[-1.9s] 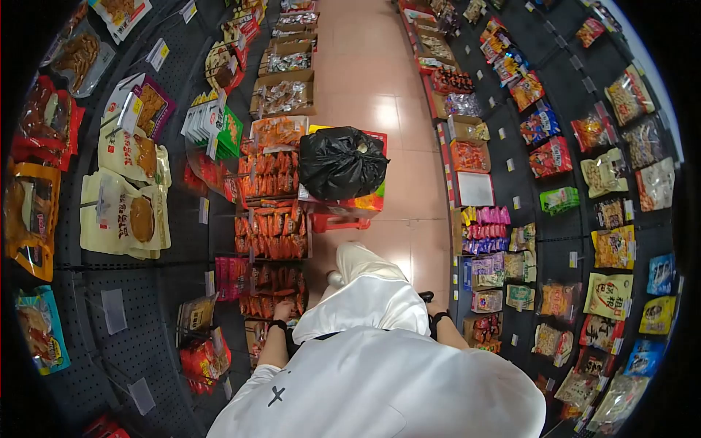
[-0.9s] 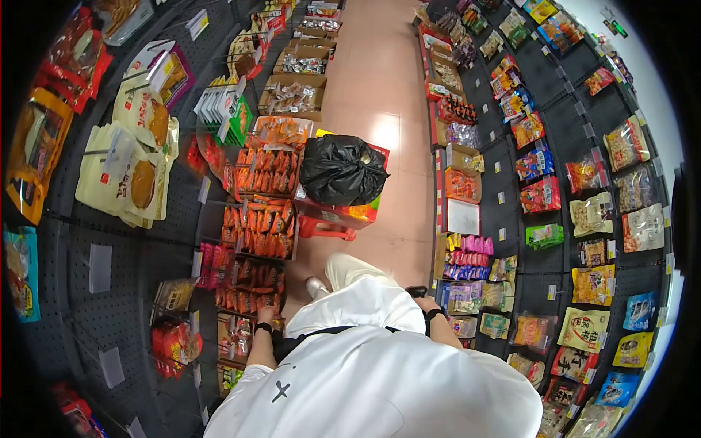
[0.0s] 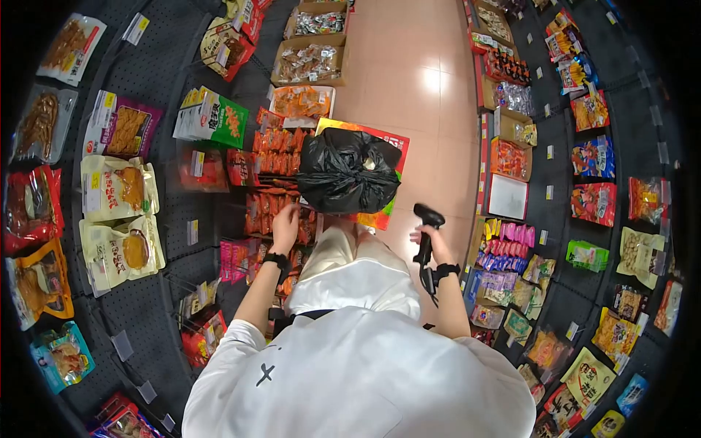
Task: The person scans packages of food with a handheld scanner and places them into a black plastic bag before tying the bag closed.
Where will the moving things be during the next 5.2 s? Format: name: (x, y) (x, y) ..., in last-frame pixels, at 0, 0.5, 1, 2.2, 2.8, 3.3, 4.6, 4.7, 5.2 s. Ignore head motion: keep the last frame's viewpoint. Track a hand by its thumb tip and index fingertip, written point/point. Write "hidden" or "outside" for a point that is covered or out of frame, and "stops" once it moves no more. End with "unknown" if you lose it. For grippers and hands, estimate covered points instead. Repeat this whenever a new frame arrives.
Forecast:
black plastic bag: (348, 171) (351, 172) (350, 170) (352, 172) (347, 170) (345, 166) (333, 166) (328, 164) (339, 163)
black handheld barcode scanner: (427, 227) (392, 181) (380, 179) (398, 177) (407, 181) (423, 188) (383, 124) (367, 122) (353, 152)
left hand: (295, 211)/(296, 207) (340, 174)/(350, 167) (343, 170)/(345, 167) (349, 183)/(348, 173) (306, 174)/(305, 172) (295, 169)/(285, 170) (259, 170)/(264, 164) (257, 166)/(263, 160) (268, 157)/(270, 157)
right hand: (423, 227)/(418, 229) (388, 176)/(378, 176) (371, 173)/(366, 175) (392, 171)/(386, 168) (399, 178)/(396, 178) (412, 185)/(413, 187) (372, 127)/(374, 129) (357, 133)/(359, 130) (358, 162)/(364, 149)

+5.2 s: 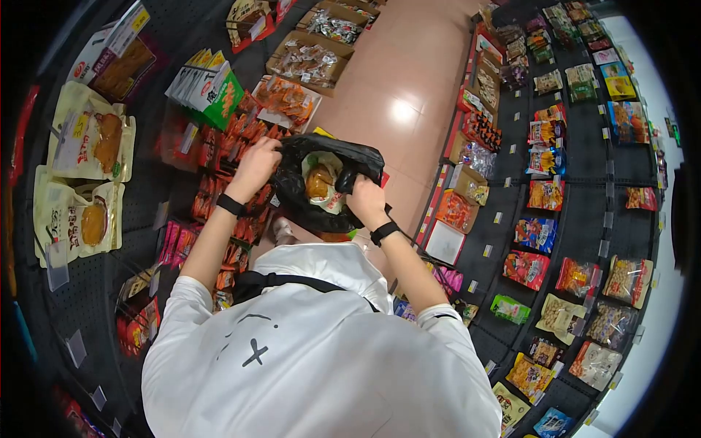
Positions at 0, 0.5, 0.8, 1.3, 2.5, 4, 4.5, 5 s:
black plastic bag: (325, 184) (333, 188) (332, 182) (323, 188) (326, 193) (318, 180) (312, 217) (300, 198)
black handheld barcode scanner: (350, 183) (359, 229) (359, 220) (383, 186) (371, 212) (376, 195) (361, 197) (345, 214)
cream chicken leg packet: (322, 181) (322, 181) (322, 181) (322, 181) (322, 181) (331, 223) (226, 223) (109, 184)
left hand: (272, 162)/(274, 162) (287, 137)/(294, 130) (313, 195)/(314, 190) (266, 205)/(267, 198) (311, 169)/(316, 149) (322, 210)/(326, 201) (262, 196)/(250, 184) (103, 172)/(101, 165)
right hand: (353, 194)/(361, 183) (370, 239)/(372, 234) (369, 226)/(370, 223) (386, 194)/(389, 191) (378, 216)/(380, 210) (371, 207)/(380, 197) (356, 210)/(361, 201) (338, 225)/(347, 219)

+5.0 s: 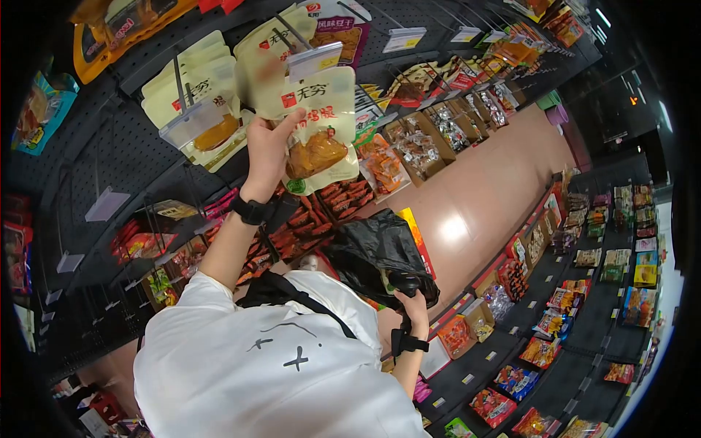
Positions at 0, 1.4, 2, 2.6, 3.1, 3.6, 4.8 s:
black plastic bag: (379, 254) (378, 254) (382, 252) (394, 256) (402, 260) (406, 255) (411, 255)
black handheld barcode scanner: (405, 287) (407, 288) (407, 286) (407, 287) (425, 276) (415, 284) (438, 293)
cream chicken leg packet: (314, 129) (308, 108) (282, 70) (275, 61) stops
cream chicken leg packet: hidden hidden hidden hidden (403, 263) (401, 255) (411, 278)
left hand: (297, 111)/(295, 103) (300, 91)/(294, 85) (289, 83)/(270, 71) (367, 285)/(367, 281) (399, 241)/(395, 238) (390, 261)/(385, 261) (408, 267)/(408, 275)
right hand: (396, 292)/(402, 291) (397, 289)/(402, 288) (399, 286)/(402, 283) (400, 293)/(404, 292) (417, 282)/(427, 280) (407, 294)/(416, 290) (428, 298)/(430, 298)

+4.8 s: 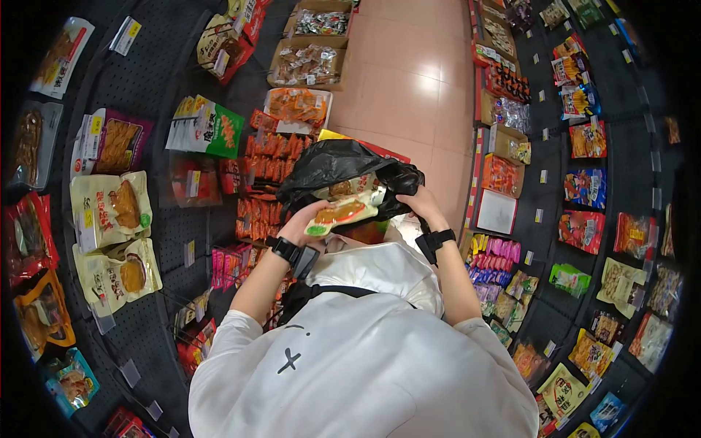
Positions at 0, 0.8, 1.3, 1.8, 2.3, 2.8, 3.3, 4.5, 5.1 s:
black plastic bag: (345, 177) (330, 194) (326, 196) (324, 198) (325, 198) (329, 197) (337, 188) (350, 182) (354, 182)
black handheld barcode scanner: (407, 184) (387, 195) (376, 201) (371, 202) (373, 204) (379, 206) (395, 196) (384, 193) (391, 202)
cream chicken leg packet: (344, 211) (167, 181) (126, 219) (126, 217) (130, 212) (129, 206) (110, 202) stops
cream chicken leg packet: (346, 187) (346, 187) (346, 187) (346, 187) (346, 187) (346, 187) (346, 187) (365, 205) (361, 202)
left hand: (333, 203)/(344, 208) (151, 188)/(155, 181) (125, 237)/(127, 233) (115, 233)/(119, 229) (113, 230)/(120, 227) (108, 226)/(112, 227) (206, 202)/(204, 198) (354, 205)/(360, 188) (355, 211)/(359, 199)
right hand: (399, 199)/(405, 194) (379, 203)/(384, 201) (368, 206)/(374, 205) (363, 207)/(369, 206) (365, 210)/(372, 208) (372, 210)/(377, 209) (383, 202)/(389, 206) (374, 200)/(374, 200) (377, 201)/(375, 202)

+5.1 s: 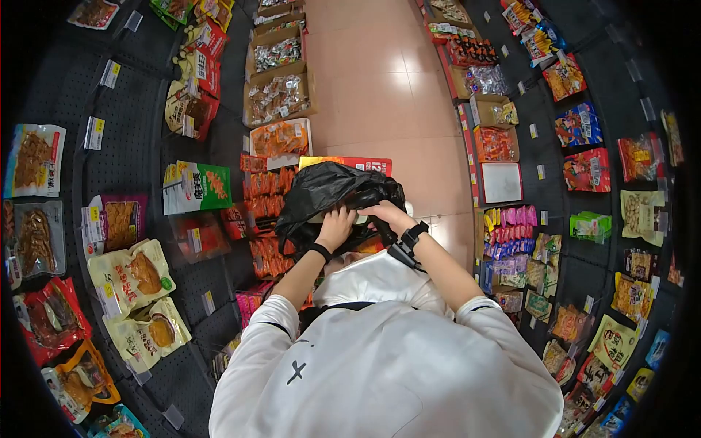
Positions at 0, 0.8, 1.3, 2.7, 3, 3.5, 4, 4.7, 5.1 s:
black plastic bag: (337, 199) (335, 217) (318, 214) (309, 227) (311, 224) (314, 226) (319, 230) stops
black handheld barcode scanner: (376, 208) (382, 184) (372, 202) (358, 232) (361, 235) (360, 238) (360, 240) stops
cream chicken leg packet: (353, 216) (328, 210) (222, 273) (148, 293) (145, 295) stops
left hand: (349, 226)/(349, 214) (307, 218)/(309, 214) (182, 256)/(187, 246) (113, 283)/(116, 279) (110, 283)/(115, 277) (114, 289)/(114, 283) (115, 282)/(115, 279) (118, 283)/(118, 283) (123, 285)/(121, 281)
right hand: (361, 212)/(362, 212) (374, 184)/(375, 185) (360, 191)/(356, 192) (344, 212)/(343, 216) (349, 213)/(348, 215) (348, 216)/(349, 218) (347, 218)/(347, 220) stops

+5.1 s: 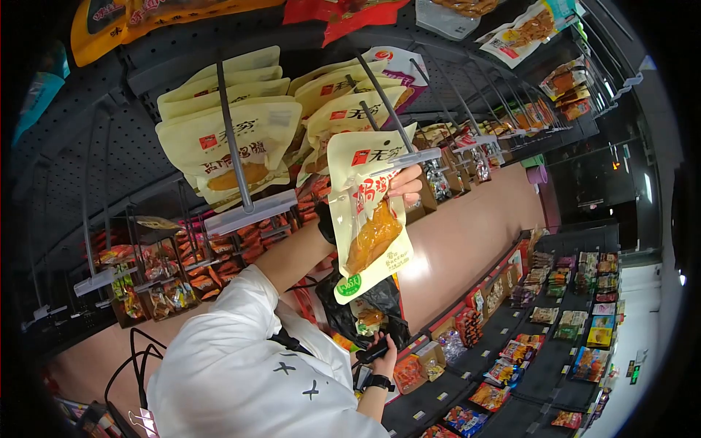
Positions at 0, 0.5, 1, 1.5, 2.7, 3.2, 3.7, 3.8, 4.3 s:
black plastic bag: (365, 312) (364, 315) (364, 302) (366, 303) (381, 308) (388, 310) (385, 309) (385, 310) (380, 321)
black handheld barcode scanner: (373, 351) (374, 346) (374, 345) (376, 347) (384, 336) (387, 338) (395, 347) (397, 347) (397, 337)
cream chicken leg packet: (370, 214) (362, 204) (361, 185) (342, 144) stops
cream chicken leg packet: (369, 319) (369, 319) (369, 319) (369, 319) (369, 319) (369, 317) (384, 325) (383, 327) (367, 336)
left hand: (383, 162)/(400, 169) (376, 149)/(398, 153) (362, 156)/(391, 152) (342, 217)/(362, 223) (360, 312)/(356, 313) (368, 316)/(359, 317) (379, 312)/(377, 313) (376, 313)/(374, 314) (362, 322)/(358, 328)

